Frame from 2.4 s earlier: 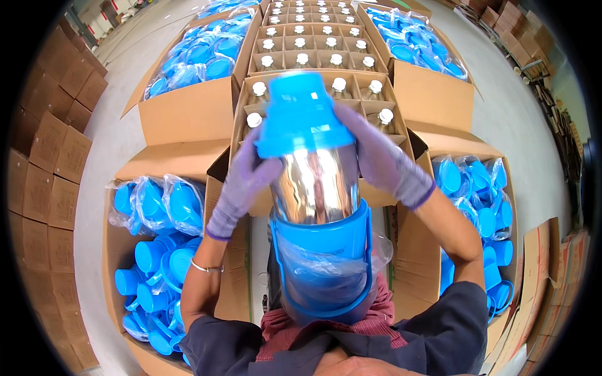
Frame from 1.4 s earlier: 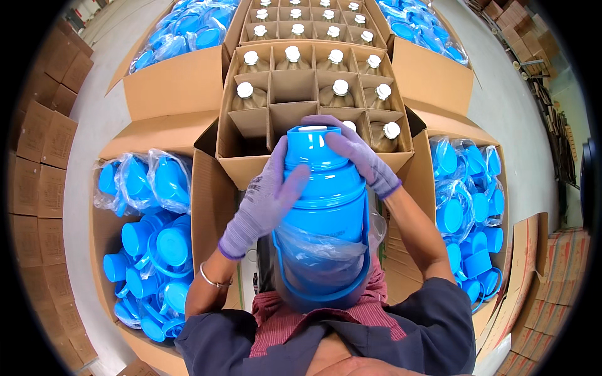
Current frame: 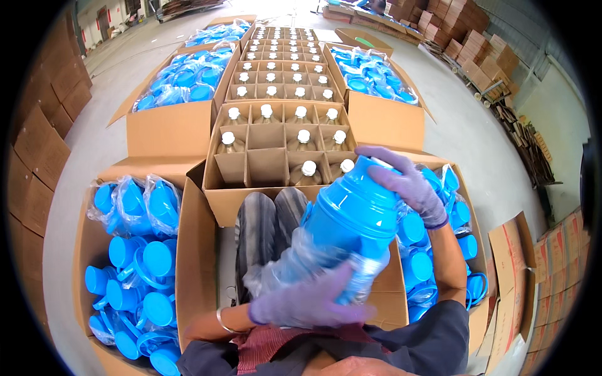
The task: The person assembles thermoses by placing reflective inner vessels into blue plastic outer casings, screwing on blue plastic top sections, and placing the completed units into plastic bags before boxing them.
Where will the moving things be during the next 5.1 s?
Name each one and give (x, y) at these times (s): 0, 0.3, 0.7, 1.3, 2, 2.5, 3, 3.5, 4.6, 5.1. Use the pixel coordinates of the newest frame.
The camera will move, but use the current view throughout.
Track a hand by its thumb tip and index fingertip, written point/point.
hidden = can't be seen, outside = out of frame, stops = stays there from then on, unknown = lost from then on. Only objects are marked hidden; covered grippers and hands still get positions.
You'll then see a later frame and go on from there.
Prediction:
blue plastic thermos casing: (318, 258) (319, 268) (321, 267) (320, 264) (323, 267) (319, 285) (317, 241) (305, 229) (326, 247) (301, 228)
blue thermos top section: (362, 199) (360, 205) (356, 204) (353, 206) (342, 208) (323, 214) (209, 219) (226, 239) (236, 274) (227, 260)
reflective inner vessel with white cap: (381, 164) (375, 163) (367, 163) (353, 163) (341, 173) (331, 180) hidden hidden hidden hidden
clear plastic bag: (296, 268) (300, 272) (298, 269) (301, 273) (306, 281) (317, 303) (310, 240) (308, 228) (330, 245) (312, 233)
left hand: (351, 282)/(361, 268) (335, 290)/(344, 271) (346, 297)/(357, 273) (336, 305)/(343, 284) (319, 313)/(326, 270) (356, 288)/(367, 282) (220, 199)/(212, 176) (231, 212)/(231, 201) (264, 238)/(255, 220) (235, 213)/(239, 204)
right hand: (371, 179)/(360, 154) (364, 177)/(353, 149) (356, 183)/(350, 158) (351, 184)/(340, 163) (336, 176)/(330, 158) (316, 206)/(302, 174) (387, 189)/(376, 184) (360, 208)/(355, 182) (385, 223)/(381, 215) (362, 213)/(353, 200)

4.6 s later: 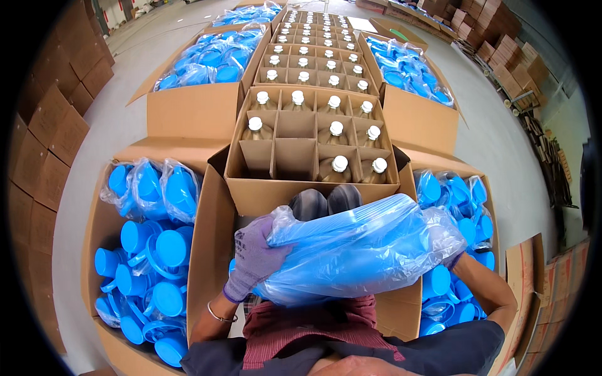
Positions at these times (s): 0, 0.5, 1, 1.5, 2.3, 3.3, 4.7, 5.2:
blue plastic thermos casing: (353, 252) (331, 231) (114, 207) (118, 249) (126, 244) (126, 244) (126, 244) hidden
blue thermos top section: (256, 273) (248, 256) (196, 264) (96, 232) (115, 230) (115, 230) (115, 230) hidden
reflective inner vessel with white cap: hidden hidden hidden (87, 230) (110, 227) (110, 227) (110, 227) hidden
clear plastic bag: (357, 252) (345, 239) (101, 210) (127, 253) hidden hidden hidden hidden
blue plastic thermos casing: hidden hidden hidden (124, 226) (130, 209) (303, 236) (301, 251) (301, 251)
blue thermos top section: hidden hidden hidden (112, 212) (122, 199) (279, 156) (296, 178) (296, 178)
clear plastic bag: (115, 193) (115, 193) (115, 193) (115, 193) (120, 196) (300, 186) (308, 266) (308, 266)
blue plastic cup lid: (119, 179) (119, 179) (119, 179) (119, 179) (120, 185) (262, 108) (125, 169) (111, 225)
left hand: (290, 239)/(282, 219) (261, 209)/(266, 199) (162, 270)/(149, 255) (109, 257)/(112, 245) (134, 209)/(130, 204) (249, 63)/(268, 40) (122, 172)/(114, 172) (160, 167)/(161, 165)
right hand: (416, 234)/(412, 224) (398, 225)/(391, 209) (225, 291)/(187, 231) (178, 242)/(158, 217) (190, 201)/(179, 180) (339, 146)/(312, 134) (330, 109)/(317, 101) (329, 132)/(321, 120)

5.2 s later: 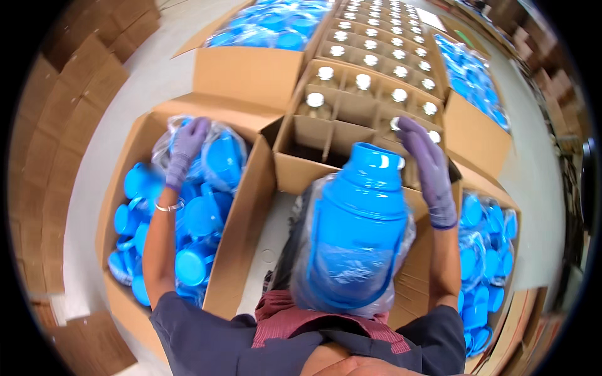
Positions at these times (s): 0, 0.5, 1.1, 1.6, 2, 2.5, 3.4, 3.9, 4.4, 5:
blue plastic thermos casing: (350, 258) (359, 258) (346, 234) stops
blue thermos top section: (369, 183) (386, 186) (381, 176) (371, 175) (347, 125) (281, 116) (326, 20) (360, 62) (350, 60) outside
reflective inner vessel with white cap: (314, 106) (314, 106) (314, 106) (314, 106) (314, 106) (322, 106) (360, 75) (351, 82) (348, 83) (387, 74)
left hand: (207, 129)/(208, 125) (369, 147)/(376, 143) (348, 133)/(359, 132) (350, 148)/(353, 131) (351, 151)/(335, 86) (286, 140)/(271, 133) (296, 22)/(275, 7) (365, 67)/(346, 17) (338, 62)/(316, 31) (344, 1)/outside
right hand: (410, 140)/(402, 123) (395, 171)/(397, 137) (397, 156)/(403, 125) (390, 157)/(392, 128) (360, 125)/(353, 79) (314, 104)/(320, 87) (375, 38)/(384, 20) (403, 62)/(378, 53) (387, 63)/(371, 48) outside

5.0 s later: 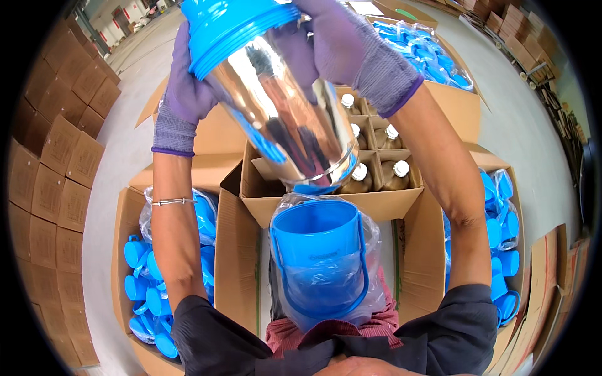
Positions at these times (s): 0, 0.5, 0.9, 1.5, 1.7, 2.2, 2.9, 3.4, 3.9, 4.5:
blue plastic thermos casing: (320, 258) (320, 258) (323, 272) (331, 277) (328, 279) (359, 282) (365, 290) (368, 301) (365, 292) (359, 304)
blue thermos top section: (235, 23) (291, 108) (315, 194) (326, 203) (322, 208) (402, 226) (422, 263) (426, 276) (409, 271) (387, 289)
reflective inner vessel with white cap: (282, 108) (310, 177) (308, 158) (320, 170) (319, 173) (423, 189) (455, 224) (468, 242) hidden hidden
clear plastic bag: (325, 277) (325, 277) (325, 277) (336, 293) (332, 296) (345, 301) (332, 294) (343, 320) (333, 296) (336, 301)
left hand: (219, 57)/(202, 22) (265, 132)/(270, 97) (284, 192)/(297, 187) (307, 197)/(299, 185) (296, 205)/(300, 188) (368, 319)/(375, 307) (391, 342)/(396, 328) (365, 339)/(364, 332) (370, 328)/(375, 332) (333, 358)/(345, 330)
right hand: (273, 14)/(252, 9) (327, 129)/(316, 108) (347, 190)/(339, 190) (331, 177)/(309, 169) (331, 189)/(315, 167) (421, 205)/(416, 180) (444, 244)/(430, 198) (448, 260)/(435, 211) (432, 252)/(420, 213) (400, 275)/(382, 230)

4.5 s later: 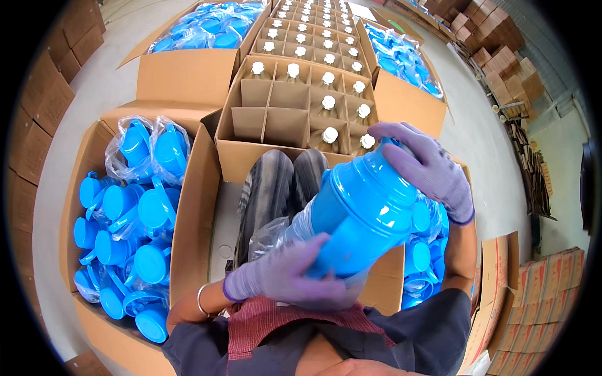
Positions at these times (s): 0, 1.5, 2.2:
blue plastic thermos casing: (331, 243) (323, 197) (330, 195)
blue thermos top section: (378, 188) (228, 204) (237, 220)
clear plastic bag: (301, 249) (322, 199) (337, 197)
left hand: (319, 284)/(326, 256) (235, 176)/(236, 169) (247, 182)/(243, 179)
right hand: (390, 173)/(374, 133) (376, 185)/(371, 168) (378, 185)/(373, 167)

